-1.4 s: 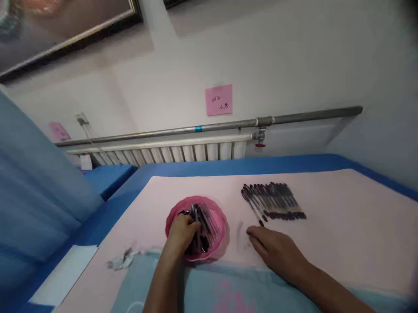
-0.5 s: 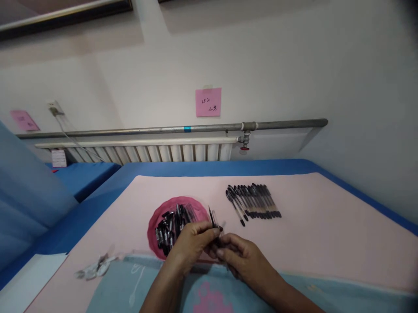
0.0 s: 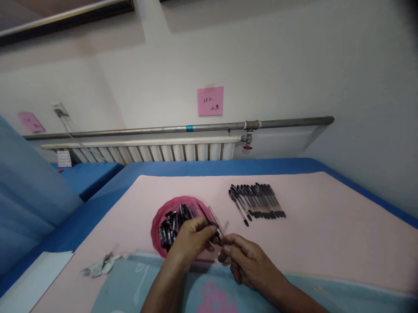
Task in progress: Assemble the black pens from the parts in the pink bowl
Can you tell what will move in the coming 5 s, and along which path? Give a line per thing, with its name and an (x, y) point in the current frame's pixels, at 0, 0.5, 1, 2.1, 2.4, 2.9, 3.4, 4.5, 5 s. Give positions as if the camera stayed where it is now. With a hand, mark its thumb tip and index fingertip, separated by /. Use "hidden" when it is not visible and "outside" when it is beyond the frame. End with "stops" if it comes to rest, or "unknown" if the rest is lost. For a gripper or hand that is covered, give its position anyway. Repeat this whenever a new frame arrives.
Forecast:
clear pen barrel: (219, 228) (216, 235) (216, 237) (217, 239) (225, 249) (230, 242) (231, 241) (229, 240) (218, 247)
black ink refill: (208, 220) (181, 204) (182, 205) (195, 211) (207, 217) hidden hidden hidden hidden
left hand: (218, 225)/(216, 231) (191, 205)/(189, 207) (191, 205)/(190, 209) (204, 212)/(202, 220) (217, 222)/(218, 230) (177, 205)/(178, 207) (180, 226)/(189, 222) (190, 236)/(191, 233) (195, 218)/(193, 214)
right hand: (224, 245)/(221, 248) (222, 251)/(220, 254) (223, 251)/(223, 260) (222, 253)/(222, 262) (223, 256)/(219, 255) (227, 249)/(230, 252) (227, 246)/(231, 250) (225, 246)/(228, 251) (222, 256)/(217, 258)

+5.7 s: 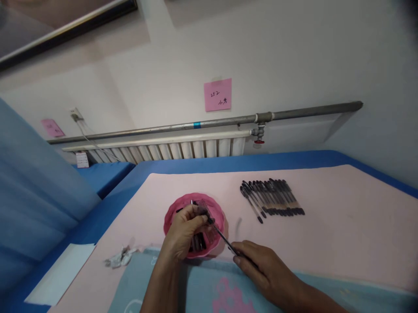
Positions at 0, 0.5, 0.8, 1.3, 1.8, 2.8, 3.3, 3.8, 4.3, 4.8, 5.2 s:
clear pen barrel: (230, 246) (230, 246) (230, 247) (234, 245) (236, 247) (241, 238) (239, 239) stops
black rubber pen grip: (208, 218) (207, 217) (211, 222) (221, 226) (227, 234) hidden hidden hidden hidden hidden hidden
left hand: (210, 215)/(206, 212) (206, 211)/(203, 209) (213, 216)/(208, 214) (224, 221)/(220, 219) (231, 228)/(227, 229) (201, 220)/(205, 213) (199, 218)/(203, 213) (185, 230)/(189, 229) (175, 220)/(181, 217) (186, 238)/(189, 237) (186, 239)/(191, 234)
right hand: (235, 255)/(229, 258) (237, 256)/(230, 256) (236, 256)/(229, 257) (236, 252)/(234, 258) (236, 250)/(234, 257) (236, 242)/(242, 248) (236, 243)/(240, 250) stops

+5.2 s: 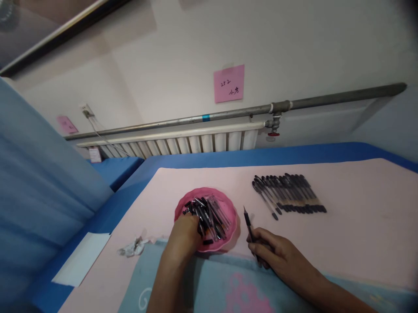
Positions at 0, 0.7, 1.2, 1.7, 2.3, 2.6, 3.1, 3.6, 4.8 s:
clear pen barrel: (252, 237) (275, 225) (279, 224) (277, 226) (278, 225) (275, 224) (280, 225) (277, 224) (275, 225)
black pen end plug: hidden (241, 234) (247, 235) (250, 242) (251, 238) (252, 238) (254, 239) (254, 239) hidden
left hand: (197, 233)/(201, 228) (244, 238)/(240, 230) (252, 240)/(245, 236) (256, 244)/(248, 240) (260, 241)/(248, 237) (260, 240)/(248, 236) (261, 241)/(250, 237) (262, 240)/(250, 238) (238, 221)/(237, 221)
right hand: (248, 242)/(253, 247) (263, 227)/(258, 225) (267, 226)/(262, 224) (268, 229)/(261, 226) (265, 227)/(262, 231) (268, 225)/(261, 223) (268, 224)/(264, 227) (266, 224)/(266, 231) (262, 225)/(263, 231)

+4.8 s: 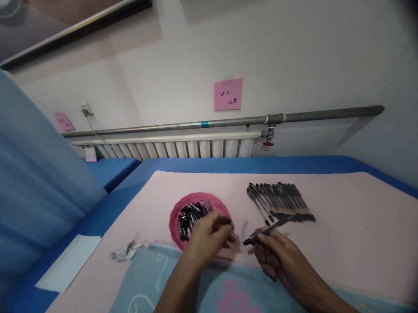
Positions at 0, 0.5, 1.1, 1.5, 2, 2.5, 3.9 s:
clear pen barrel: (266, 231) (261, 235) (257, 238) (253, 242) (253, 240) (251, 242) (250, 242)
left hand: (231, 226)/(231, 227) (178, 212)/(182, 211) (186, 223)/(192, 220) (187, 222)/(195, 214) (196, 228)/(198, 230) unknown
right hand: (254, 231)/(255, 237) (252, 233)/(254, 245) (249, 240)/(250, 249) (245, 244)/(250, 252) (244, 244)/(250, 254) (245, 245)/(248, 252) (242, 246)/(246, 255)

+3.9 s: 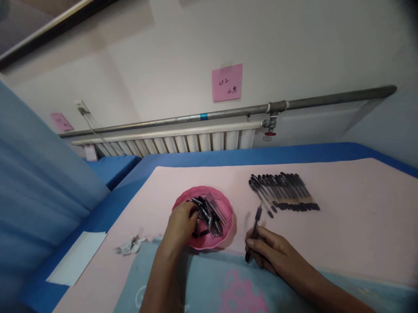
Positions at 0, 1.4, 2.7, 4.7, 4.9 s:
clear pen barrel: (253, 233) (241, 247) (245, 244) (243, 239) (245, 233)
left hand: (196, 212)/(201, 211) (222, 210)/(219, 208) (231, 209)/(230, 211) (223, 207)/(226, 209) (197, 200)/(204, 197)
right hand: (246, 237)/(250, 246) (242, 255)/(253, 267) (243, 251)/(251, 263) unknown

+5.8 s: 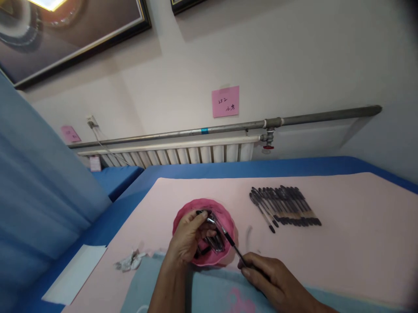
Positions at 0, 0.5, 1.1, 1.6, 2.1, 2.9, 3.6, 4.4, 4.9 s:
clear pen barrel: (240, 255) (240, 259) (241, 252) (277, 208) hidden hidden hidden hidden hidden
black pen cap: (207, 217) (211, 221) (224, 227) hidden hidden hidden hidden hidden hidden
left hand: (208, 211)/(209, 214) (214, 215)/(214, 218) (233, 230)/(231, 234) (194, 212)/(195, 211) (192, 230)/(197, 228) (200, 237)/(204, 230) (203, 228)/(199, 225) (202, 229)/(198, 227) (211, 222)/(211, 228)
right hand: (241, 266)/(245, 281) (242, 267)/(246, 282) (245, 266)/(249, 269) (281, 208)/(283, 208) (244, 262)/(244, 272) (244, 260)/(244, 269) (244, 260)/(242, 267) (244, 261)/(242, 268) (242, 247)/(245, 258)

